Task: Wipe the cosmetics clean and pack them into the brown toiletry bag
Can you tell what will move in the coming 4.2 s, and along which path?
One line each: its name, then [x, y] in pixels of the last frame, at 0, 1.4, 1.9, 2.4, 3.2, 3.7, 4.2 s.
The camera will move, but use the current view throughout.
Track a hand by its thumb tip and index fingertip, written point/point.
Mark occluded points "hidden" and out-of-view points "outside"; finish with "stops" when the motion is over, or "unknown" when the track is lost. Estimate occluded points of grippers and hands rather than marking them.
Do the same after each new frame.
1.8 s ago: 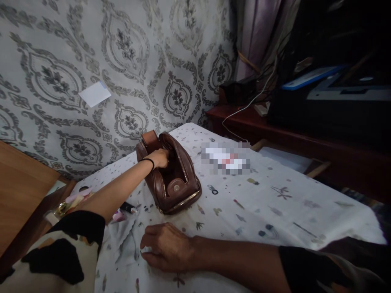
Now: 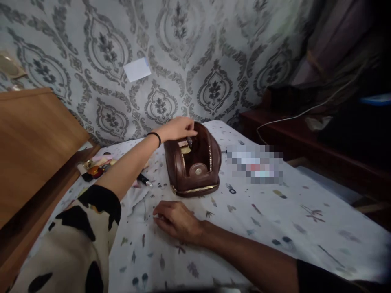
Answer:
white wipe: [144, 208] [133, 207] [134, 205] [132, 205] [130, 203] stops
left hand: [193, 135]/[189, 135] [120, 185]/[128, 182] [101, 183]/[107, 181] [61, 186]/[64, 183] [100, 188]/[102, 185] [88, 178]/[95, 176] [111, 170]/[112, 164]
right hand: [156, 221]/[153, 219] [140, 212]/[141, 216] [133, 196]/[150, 205] [133, 194]/[147, 204] [138, 192]/[144, 197] [136, 199]/[141, 199] [138, 199]/[141, 202]

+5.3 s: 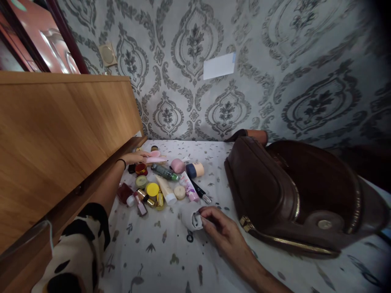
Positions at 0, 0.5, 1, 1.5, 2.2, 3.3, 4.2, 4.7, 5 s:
white wipe: [192, 218] [191, 219] [192, 221] [208, 242] [199, 234] [213, 216] [212, 221] [221, 230] [204, 204]
round pink jar with rose-gold rim: [155, 154] [155, 152] [155, 150] [216, 216] [224, 212] [229, 214] [228, 223] [234, 220] [224, 221]
left hand: [150, 155]/[149, 153] [159, 156]/[156, 153] [160, 148]/[157, 147] [209, 218]/[207, 185] [196, 223]/[196, 227] [211, 224]/[202, 192] [204, 224]/[220, 212] [209, 228]/[218, 204] [209, 228]/[198, 188]

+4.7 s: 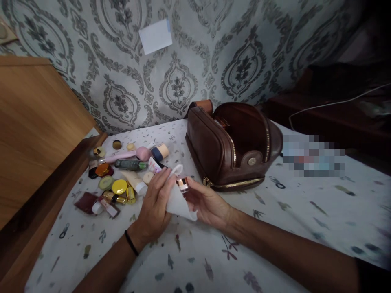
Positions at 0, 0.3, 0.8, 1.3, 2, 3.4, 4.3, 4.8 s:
white wipe: [178, 198] [163, 181] [166, 192] [163, 198] [166, 199] [157, 195] [160, 193] [162, 195]
round pink jar with rose-gold rim: [181, 185] [171, 189] [173, 196] [173, 193] [175, 197] [169, 191] [173, 191] [174, 191]
left hand: [174, 201]/[174, 176] [175, 200]/[159, 168] [177, 202]/[166, 170] [171, 201]/[169, 173] [178, 203]/[170, 173] [171, 196]/[164, 170] [175, 202]/[168, 171] [175, 201]/[173, 176]
right hand: [186, 178]/[177, 180] [184, 185]/[170, 180] [175, 197]/[164, 185] [177, 185]/[169, 186] [176, 186]/[172, 194] [175, 189]/[174, 188] [177, 184]/[169, 198] [178, 185]/[167, 189]

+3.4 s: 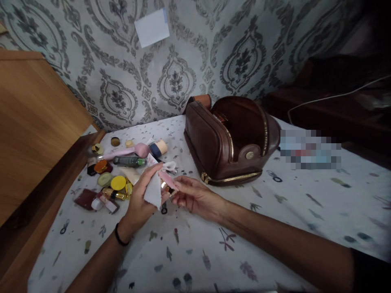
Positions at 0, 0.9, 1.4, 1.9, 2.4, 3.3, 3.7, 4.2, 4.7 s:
white wipe: [155, 190] [158, 187] [159, 189] [168, 204] [178, 207] [166, 206] [162, 197] [151, 187] [149, 192]
round pink jar with rose-gold rim: [167, 186] [171, 185] [172, 186] [176, 182] [179, 178] [179, 178] [176, 186] [171, 181] [163, 182]
left hand: [169, 191]/[162, 165] [174, 197]/[166, 167] [173, 195]/[171, 171] [174, 202]/[181, 191] [178, 213]/[191, 206] [170, 206]/[177, 202] [176, 205]/[173, 175] [161, 185]/[160, 175] [151, 177]/[153, 182]
right hand: [173, 183]/[172, 183] [175, 179]/[167, 192] [176, 180]/[165, 184] [181, 173]/[171, 186] [183, 165]/[176, 177] [183, 165]/[173, 175] [181, 175]/[172, 178] [179, 175]/[169, 167] [170, 189]/[170, 181]

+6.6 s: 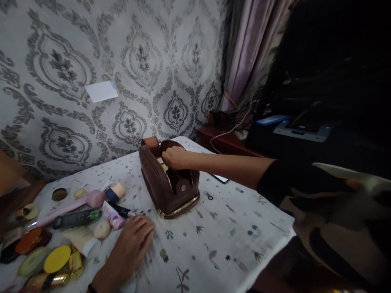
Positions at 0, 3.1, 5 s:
right hand: [169, 163]/[167, 160] [164, 165]/[164, 169] [119, 263]/[123, 261]

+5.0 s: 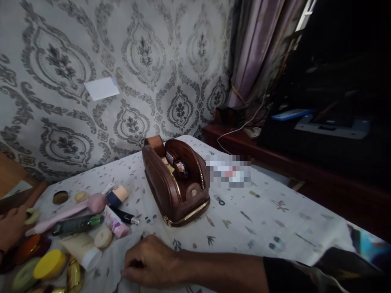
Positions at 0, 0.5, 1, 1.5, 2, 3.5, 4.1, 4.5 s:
white wipe: hidden hidden [129, 282] [129, 282] [130, 277] [119, 266] [118, 263] [122, 266]
glass jar with gold lid: hidden hidden [110, 247] [141, 239] [141, 235] [117, 264] [114, 264] [113, 268]
right hand: [121, 280]/[125, 276] [120, 281]/[124, 274] outside/[118, 230] [118, 265]/[132, 222] [121, 253]/[135, 219] [122, 285]/[118, 242] [125, 274]/[124, 242] [128, 278]/[125, 253]

